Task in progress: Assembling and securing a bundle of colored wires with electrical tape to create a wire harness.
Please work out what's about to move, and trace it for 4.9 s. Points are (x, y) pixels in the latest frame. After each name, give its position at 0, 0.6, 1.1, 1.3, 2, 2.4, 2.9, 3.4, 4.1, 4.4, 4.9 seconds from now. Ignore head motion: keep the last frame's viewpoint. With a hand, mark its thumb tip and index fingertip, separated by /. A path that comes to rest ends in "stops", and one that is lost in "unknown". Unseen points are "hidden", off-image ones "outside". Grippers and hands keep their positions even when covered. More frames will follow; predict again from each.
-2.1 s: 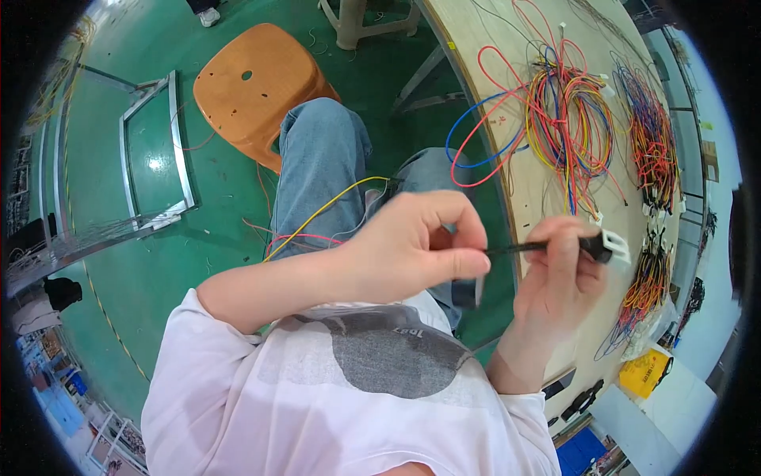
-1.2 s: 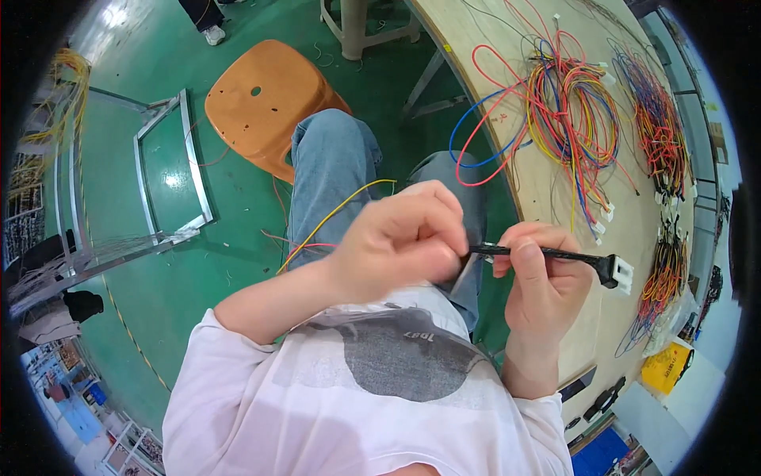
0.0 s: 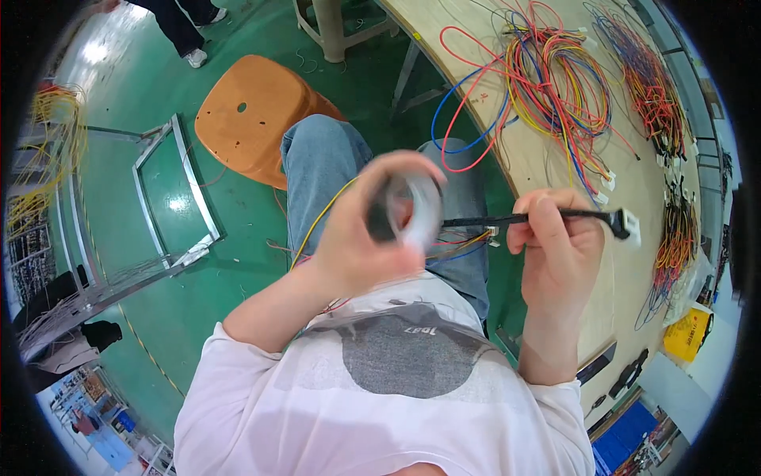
black electrical tape roll: (404, 209) (394, 170) (420, 232) (417, 235) (468, 287) (495, 252) (496, 281) (383, 134) (422, 158) (417, 157) (410, 167)
multicolored wire harness with black-taped connector: (470, 223) (462, 213) (411, 195) (393, 203) (303, 267) (397, 263) (386, 267) (344, 317) (322, 289) (315, 290) (322, 288)
left hand: (410, 214)/(431, 195) (403, 182)/(424, 179) (413, 208)/(414, 203) (386, 214)/(389, 216) (242, 170)/(259, 167) (392, 214)/(392, 214) (363, 205)/(356, 191) (363, 174)/(360, 167) (272, 188)/(280, 192) (259, 173)/(296, 155) (270, 204)/(314, 170)
right hand: (541, 204)/(535, 209) (536, 202)/(527, 206) (418, 240)/(440, 199) (403, 239)/(406, 220) (472, 289)/(468, 295) (495, 246)/(490, 254) (490, 278)/(491, 273) (363, 180)/(371, 123) (390, 189)/(411, 164) (383, 183)/(405, 162) (382, 201)/(395, 169)

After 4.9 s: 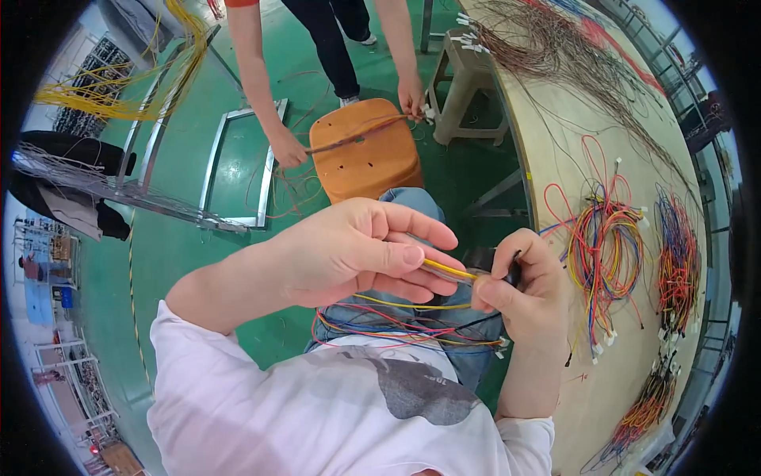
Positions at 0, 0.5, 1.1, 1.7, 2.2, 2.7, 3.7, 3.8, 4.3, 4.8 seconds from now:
black electrical tape roll: (508, 273) (507, 271) (459, 336) (444, 310) (420, 317) (416, 307) (495, 335) (487, 338) (553, 375) (596, 398)
multicolored wire harness with black-taped connector: (416, 319) (415, 324) (411, 310) (420, 330) (400, 329) (420, 328) (452, 281) (449, 284) (481, 332) (429, 333)
left hand: (426, 250)/(449, 242) (419, 271)/(438, 261) (434, 273)/(436, 271) (440, 289)/(444, 284) (434, 290)/(422, 287) (421, 294)/(429, 283) (482, 300)/(486, 307) (476, 307)/(478, 315) (422, 346)/(404, 347) (333, 292)/(324, 281)
right hand: (481, 284)/(499, 269) (477, 286)/(493, 270) (500, 306)/(482, 296) (465, 285)/(460, 265) (448, 292)/(453, 285) (442, 290)/(444, 287) (479, 324)/(495, 319) (470, 323)/(474, 310) (433, 356)/(428, 354) (595, 398)/(601, 389)

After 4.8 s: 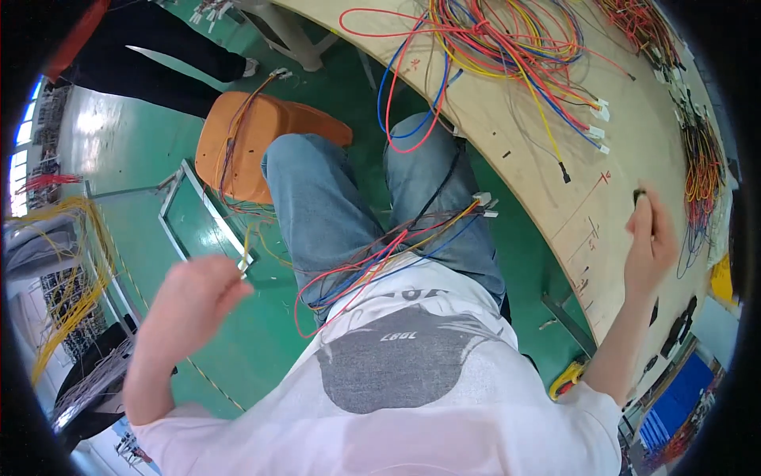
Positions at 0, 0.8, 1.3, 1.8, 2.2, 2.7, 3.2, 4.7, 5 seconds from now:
black electrical tape roll: (639, 200) (618, 173) (618, 173) (618, 173) hidden hidden hidden hidden hidden
multicolored wire harness with black-taped connector: (369, 259) (413, 241) (422, 191) (230, 253) (145, 358) (118, 330) (93, 342) (47, 361) (73, 354)
left hand: (244, 298)/(231, 296) (456, 168)/(450, 148) (433, 191)/(432, 158) (231, 243)/(224, 224) (72, 341)/(82, 349) (182, 365)/(211, 339) (123, 403)/(140, 401) unknown
right hand: (636, 204)/(637, 186) (470, 194)/(474, 216) (433, 168)/(435, 167) (209, 230)/(195, 194) (180, 355)/(197, 356) (106, 320)/(115, 320) (91, 306)/(120, 273) (84, 265)/(82, 256) (153, 299)/(169, 299)

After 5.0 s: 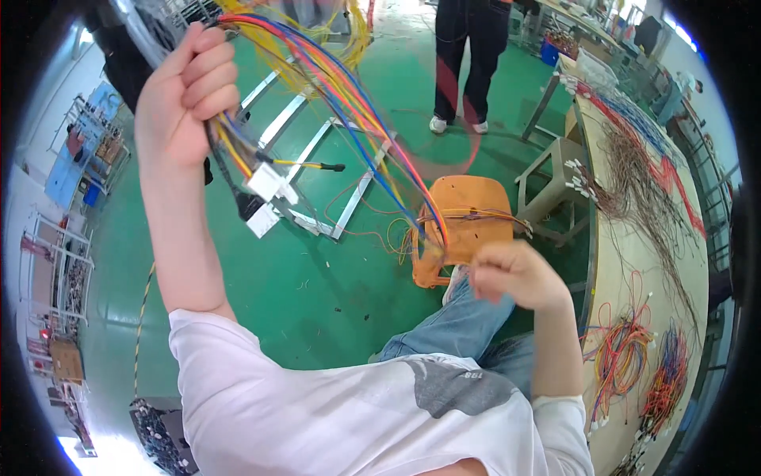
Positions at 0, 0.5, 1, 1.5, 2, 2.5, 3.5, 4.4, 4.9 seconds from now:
multicolored wire harness with black-taped connector: (339, 95) (331, 103) (345, 88) (277, 96) (385, 152) (352, 177) (314, 229) (356, 269) (364, 207)
left hand: (205, 27)/(202, 52) (199, 44)/(199, 59) (160, 42)/(159, 52) (168, 48)/(159, 72) (258, 78)/(247, 127) (257, 119)/(263, 130) (263, 199)/(271, 212) (341, 242)/(340, 256) (363, 197)/(372, 193)
right hand: (479, 269)/(478, 283) (600, 284)/(597, 303) (648, 253)/(642, 256) (561, 291)/(569, 269) (458, 235)/(472, 265) (471, 277)/(477, 283) (525, 281)/(529, 294) (526, 252)/(538, 269) (403, 256)/(409, 262)

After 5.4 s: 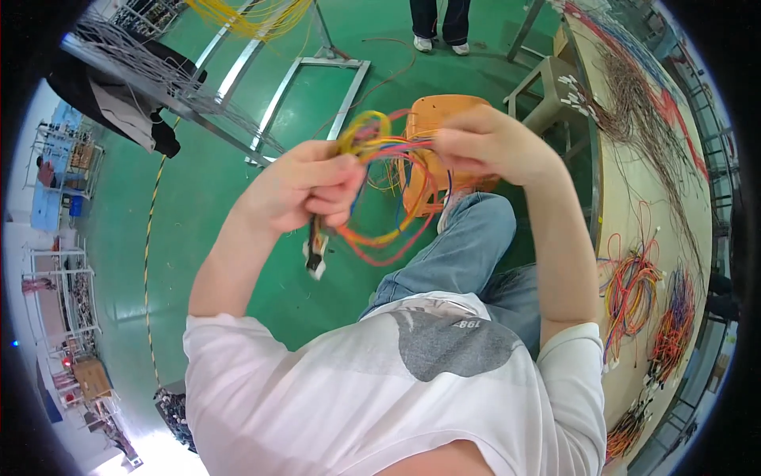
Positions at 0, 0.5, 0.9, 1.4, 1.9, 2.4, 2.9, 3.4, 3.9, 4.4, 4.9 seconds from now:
multicolored wire harness with black-taped connector: (378, 178) (237, 156) (373, 144) (429, 178) (487, 204) (475, 162) (491, 154) (513, 151) (487, 128) (499, 133) (499, 111)
left hand: (344, 153)/(340, 180) (204, 131)/(218, 132) (370, 105)/(374, 125) (432, 220)/(427, 215) (462, 220)/(463, 178) (441, 137)/(441, 128) (478, 162)/(470, 143) (502, 158)/(479, 129) (503, 169)/(479, 140) (499, 179)/(493, 146) (528, 164)/(513, 126)
right hand: (446, 132)/(460, 159) (485, 194)/(485, 201) (407, 147)/(410, 160) (456, 173)/(465, 166) (463, 175)/(457, 181) (459, 173)/(455, 157) (482, 226)/(489, 211) (487, 240)/(512, 230) (499, 172)/(506, 170) (506, 156)/(519, 167) (541, 144)/(543, 126)

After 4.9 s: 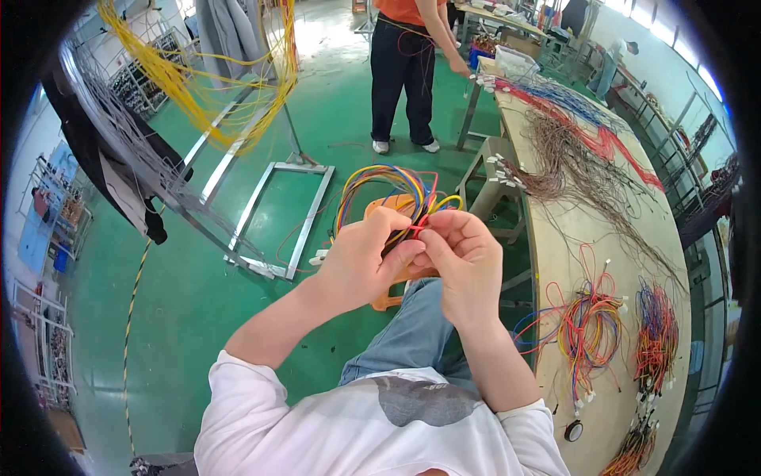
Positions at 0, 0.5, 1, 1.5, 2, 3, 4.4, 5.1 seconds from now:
multicolored wire harness with black-taped connector: (392, 214) (396, 271) (415, 257) (415, 308) (443, 334) (460, 329) (584, 343) (584, 343)
multicolored wire bundle with white connectors: (383, 237) (383, 237) (383, 237) (383, 237) (383, 237) hidden (402, 234) (410, 252)
left hand: (419, 249)/(403, 224) (404, 296)/(382, 274) (412, 273)/(389, 264) (402, 316)/(390, 296) (418, 357)/(410, 334) (525, 349)/(546, 323) (386, 242)/(380, 231) (422, 248)/(419, 250)
right hand: (429, 232)/(431, 216) (418, 263)/(422, 264) (446, 232)/(443, 236) (466, 287)/(491, 307) (506, 364)/(520, 378) (530, 364)/(520, 331) (646, 452)/(651, 441) (612, 388)/(623, 372)

